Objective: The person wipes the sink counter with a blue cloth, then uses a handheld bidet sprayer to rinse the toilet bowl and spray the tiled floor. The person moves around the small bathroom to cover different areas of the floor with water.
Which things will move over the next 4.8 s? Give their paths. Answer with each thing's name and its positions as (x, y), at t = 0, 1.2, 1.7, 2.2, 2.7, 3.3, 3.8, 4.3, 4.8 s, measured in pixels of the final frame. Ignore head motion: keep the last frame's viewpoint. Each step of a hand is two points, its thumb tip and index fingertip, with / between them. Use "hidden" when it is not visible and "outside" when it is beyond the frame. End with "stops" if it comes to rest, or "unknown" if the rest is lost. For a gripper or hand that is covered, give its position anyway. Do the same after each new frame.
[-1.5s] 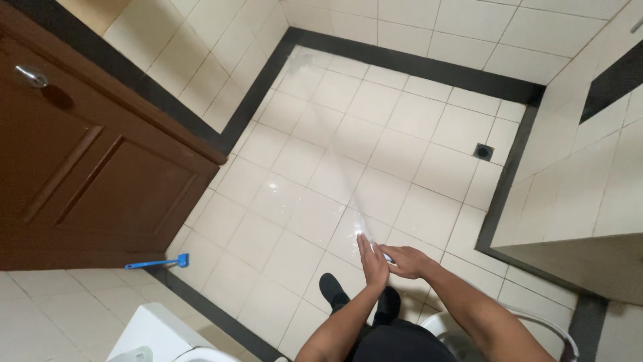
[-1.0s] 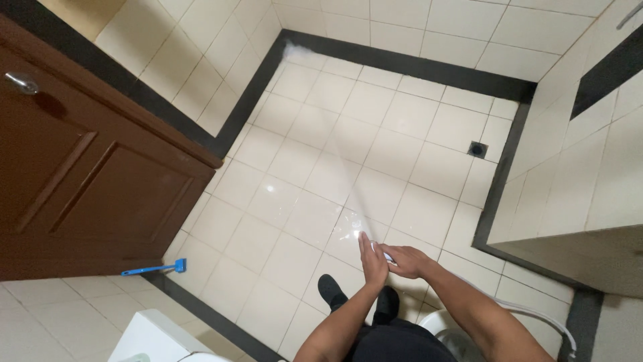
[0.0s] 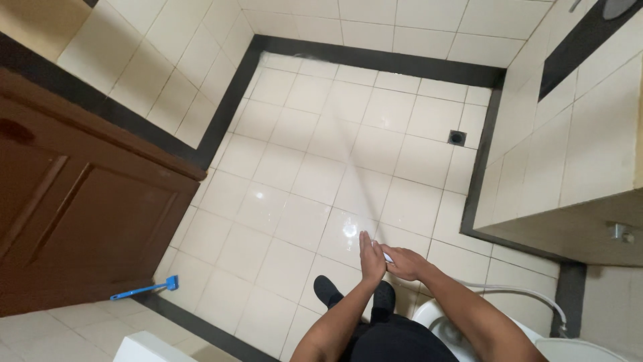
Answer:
handheld bidet sprayer with hose: (385, 254) (401, 260) (406, 273) (405, 281) (410, 285) (419, 297) (444, 264) stops
left hand: (375, 241)/(366, 231) (392, 242)/(386, 232) (400, 255)/(394, 243) (402, 262)/(397, 250) (407, 265)/(403, 253) (417, 276)/(414, 263) (445, 246)/(442, 223) (451, 254)/(450, 229) (444, 254)/(439, 231)
right hand: (384, 264)/(377, 245) (397, 267)/(394, 247) (401, 277)/(401, 263) (399, 286)/(401, 271) (403, 289)/(406, 274) (414, 301)/(416, 286) (437, 265)/(445, 243) (443, 277)/(449, 251) (440, 275)/(442, 251)

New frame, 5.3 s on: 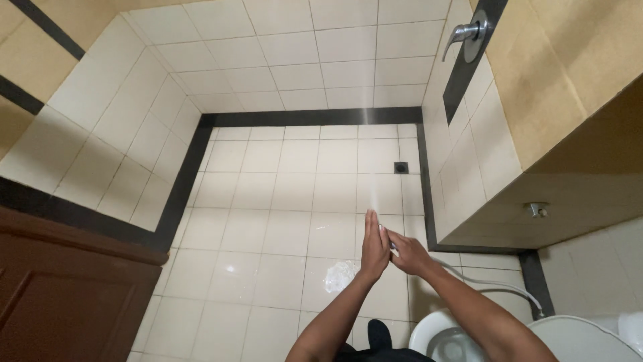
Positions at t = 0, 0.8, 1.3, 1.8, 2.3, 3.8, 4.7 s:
handheld bidet sprayer with hose: (391, 244) (386, 243) (389, 252) (392, 262) (397, 255) (358, 267) (359, 253)
left hand: (383, 227)/(373, 211) (377, 227)/(368, 213) (378, 235)/(369, 222) (382, 242)/(375, 230) (391, 235)/(386, 220) (346, 257)/(331, 247) (349, 241)/(337, 228)
right hand: (387, 251)/(382, 226) (384, 252)/(379, 229) (386, 260)/(380, 236) (389, 267)/(383, 244) (391, 259)/(390, 236) (360, 277)/(345, 258) (364, 263)/(349, 242)

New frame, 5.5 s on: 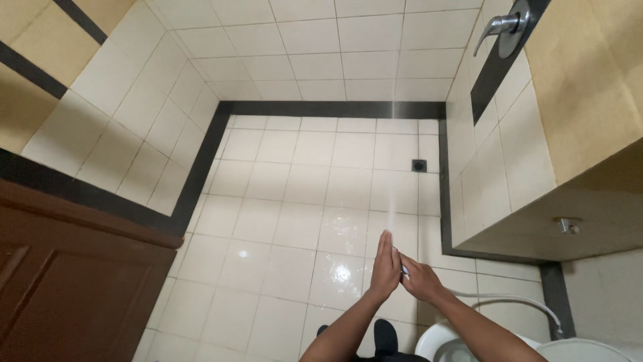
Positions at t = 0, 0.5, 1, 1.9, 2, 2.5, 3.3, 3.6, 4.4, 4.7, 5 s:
handheld bidet sprayer with hose: (402, 267) (400, 266) (390, 262) (408, 263) (409, 266) (391, 265) (387, 269) (388, 271) (383, 272) (390, 278) (412, 287)
left hand: (394, 247)/(389, 232) (391, 247)/(382, 231) (382, 245)/(370, 230) (404, 244)/(397, 226) (402, 246)/(395, 229) (378, 251)/(366, 240) (374, 254)/(364, 245) (374, 255)/(365, 247) (370, 255)/(361, 244) (381, 258)/(375, 245) (411, 266)/(409, 251)
right hand: (398, 274)/(395, 250) (396, 270)/(393, 246) (388, 266)/(382, 243) (404, 268)/(403, 243) (406, 270)/(402, 246) (391, 273)/(381, 255) (385, 276)/(377, 264) (385, 279)/(379, 267) (378, 278)/(373, 261) (384, 287)/(382, 262) (403, 292)/(410, 268)

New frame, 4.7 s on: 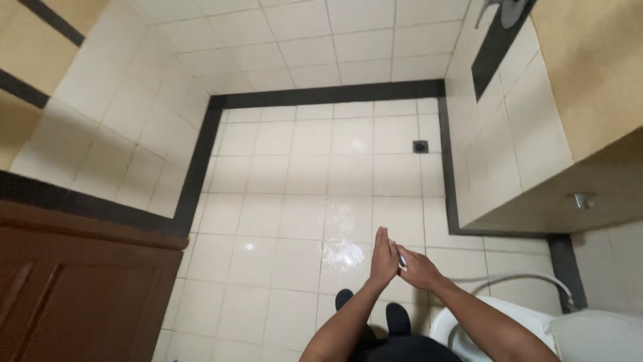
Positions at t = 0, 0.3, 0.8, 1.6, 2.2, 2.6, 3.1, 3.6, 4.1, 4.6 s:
handheld bidet sprayer with hose: (401, 260) (422, 269) (477, 299) (582, 359) outside outside hidden hidden hidden hidden
left hand: (392, 241)/(385, 228) (422, 248)/(420, 233) (485, 292)/(487, 277) (600, 357)/(606, 347) outside/(610, 356) outside/(609, 359) outside/(613, 353) outside outside outside
right hand: (395, 268)/(392, 245) (414, 273)/(421, 250) (465, 300)/(481, 283) (564, 348)/(592, 343) (564, 352)/(589, 354) (554, 350)/(587, 356) (554, 348)/(587, 355) (565, 349)/(600, 356) (561, 350)/(601, 359) (573, 346)/outside

